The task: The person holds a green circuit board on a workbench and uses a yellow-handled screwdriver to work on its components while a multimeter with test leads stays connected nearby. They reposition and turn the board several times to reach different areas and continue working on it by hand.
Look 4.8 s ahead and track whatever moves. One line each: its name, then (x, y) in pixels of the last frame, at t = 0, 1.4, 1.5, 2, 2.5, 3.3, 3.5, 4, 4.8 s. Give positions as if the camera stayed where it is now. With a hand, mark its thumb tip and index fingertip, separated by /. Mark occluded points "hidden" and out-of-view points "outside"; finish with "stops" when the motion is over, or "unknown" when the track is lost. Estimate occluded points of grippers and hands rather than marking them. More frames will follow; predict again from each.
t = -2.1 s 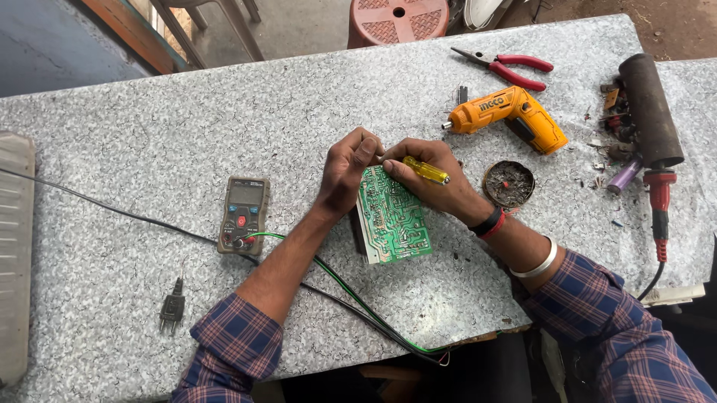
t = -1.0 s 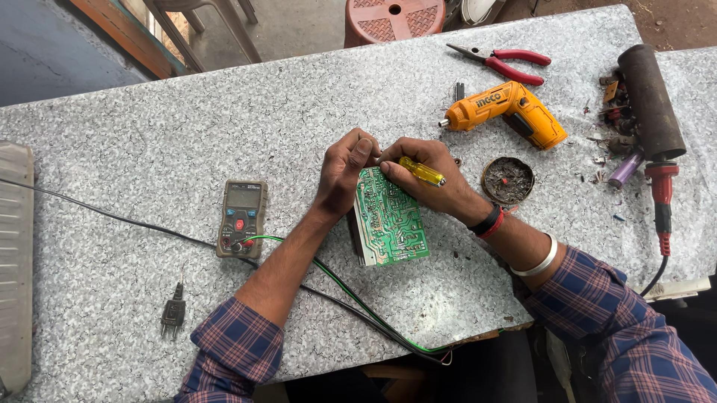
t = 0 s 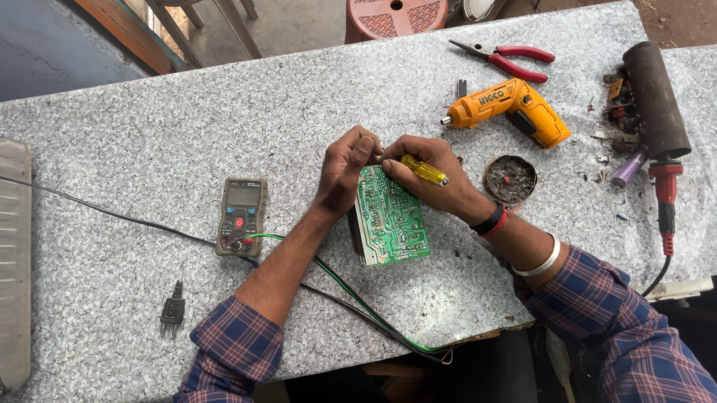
green circuit board: (391, 215) (385, 203) (389, 198) (389, 196) (384, 188) (359, 219) (359, 213) (355, 207) (360, 201)
yellow-handled screwdriver: (418, 168) (440, 136) (443, 131) (441, 127) (447, 135) (461, 167) (467, 164) (450, 174) (435, 160)
left hand: (366, 142)/(376, 156) (323, 139)/(371, 153) (324, 135)/(374, 150) (341, 132)/(377, 149) (380, 139)/(373, 131) (387, 245)/(393, 154) (405, 237)/(376, 146) (410, 213)/(373, 156) (399, 199)/(387, 195)
right hand: (386, 166)/(386, 163) (441, 106)/(391, 135) (452, 93)/(397, 135) (433, 99)/(402, 134) (409, 143)/(403, 139) (445, 146)/(413, 165) (439, 150)/(426, 172) (412, 193)/(412, 195) (409, 188)/(405, 171)

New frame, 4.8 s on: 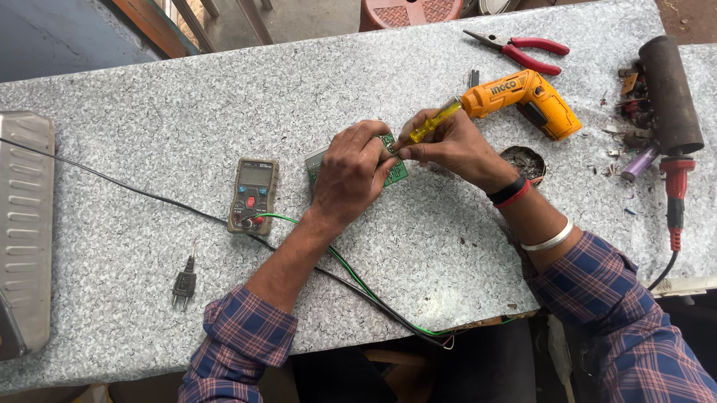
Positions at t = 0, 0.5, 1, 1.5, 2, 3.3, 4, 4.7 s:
green circuit board: (357, 166) (360, 158) (375, 153) (358, 148) (339, 147) (336, 148) (336, 153) (330, 155)
yellow-handled screwdriver: (428, 127) (429, 134) (436, 132) (443, 131) (411, 139) (408, 148) (425, 155) (419, 158)
left hand: (395, 165)/(382, 160) (401, 159)/(386, 152) (411, 155)/(403, 118) (382, 126)/(367, 115) (374, 132)/(349, 113) (370, 131)/(348, 114) (373, 138)/(351, 121) (367, 141)/(345, 123)
right hand: (402, 153)/(401, 137) (400, 148)/(404, 124) (422, 145)/(425, 142) (413, 139)/(420, 135) (387, 145)/(393, 139) (382, 153)/(391, 150) (388, 163)/(397, 159) (379, 168)/(390, 164)

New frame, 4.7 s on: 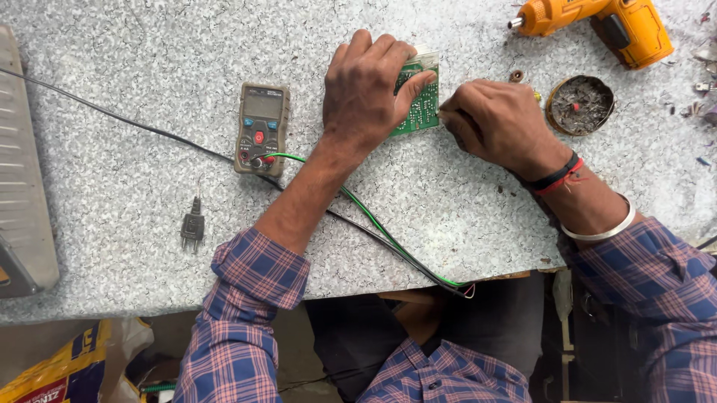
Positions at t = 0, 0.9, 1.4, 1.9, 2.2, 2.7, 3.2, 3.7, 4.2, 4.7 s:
green circuit board: (387, 96) (385, 88) (380, 85) (399, 92) (395, 89) (404, 93) (394, 84) (398, 84) stops
yellow-handled screwdriver: (491, 104) (489, 97) (483, 90) (489, 95) (487, 100) hidden hidden hidden hidden hidden
left hand: (432, 81)/(407, 58) (432, 72)/(407, 52) (424, 69)/(401, 48) (440, 125)/(437, 29) (440, 116)/(432, 30) (449, 116)/(442, 31) (436, 106)/(432, 23) (447, 104)/(443, 20) (452, 112)/(447, 24) (450, 112)/(444, 25)
right hand: (441, 113)/(455, 109) (441, 107)/(456, 104) (436, 102)/(450, 96) (466, 100)/(465, 91) (464, 105)/(464, 97) (467, 84)/(474, 84) (463, 84)/(468, 81) (464, 89)/(466, 87) (472, 96)/(474, 95) (468, 88)/(469, 86)

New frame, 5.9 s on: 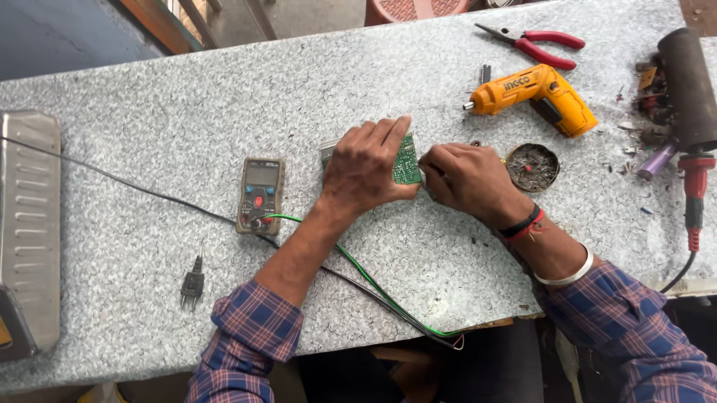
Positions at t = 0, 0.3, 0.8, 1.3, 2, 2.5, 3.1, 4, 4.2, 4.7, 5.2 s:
left hand: (415, 186)/(404, 116) (414, 188)/(402, 122) (423, 184)/(407, 120) (423, 181)/(409, 117) (423, 178)/(410, 117) (428, 186)/(413, 121) (428, 181)/(413, 115) (428, 189)/(411, 122) (428, 186)/(412, 121) (428, 185)/(413, 119) (432, 188)/(420, 115)
right hand: (424, 168)/(432, 166) (425, 171)/(431, 169) (431, 168)/(433, 162) (430, 164)/(431, 158) (433, 165)/(432, 158) (434, 167)/(436, 161) (436, 165)/(435, 162) (436, 170)/(433, 166) (436, 173)/(434, 172) (437, 175)/(436, 172) (435, 164)/(446, 168)

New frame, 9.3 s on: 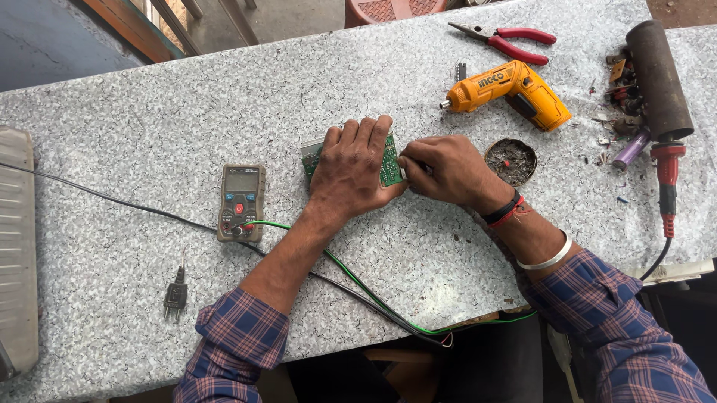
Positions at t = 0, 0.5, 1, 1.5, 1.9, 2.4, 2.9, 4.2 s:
green circuit board: (353, 161) (354, 162) (356, 157) (354, 155) (353, 151) (350, 150) stops
left hand: (402, 184)/(385, 119) (404, 187)/(385, 122) (407, 181)/(386, 113) (410, 180)/(384, 111) (410, 176)/(384, 106) (408, 176)/(384, 104) (402, 175)/(379, 107) (390, 170)/(385, 99)
right hand: (403, 164)/(409, 166) (403, 165)/(413, 169) (407, 155)/(410, 149) (406, 150)/(410, 147) (408, 154)/(412, 153) (409, 167)/(415, 162) (404, 158)/(404, 154) (403, 159)/(410, 155)

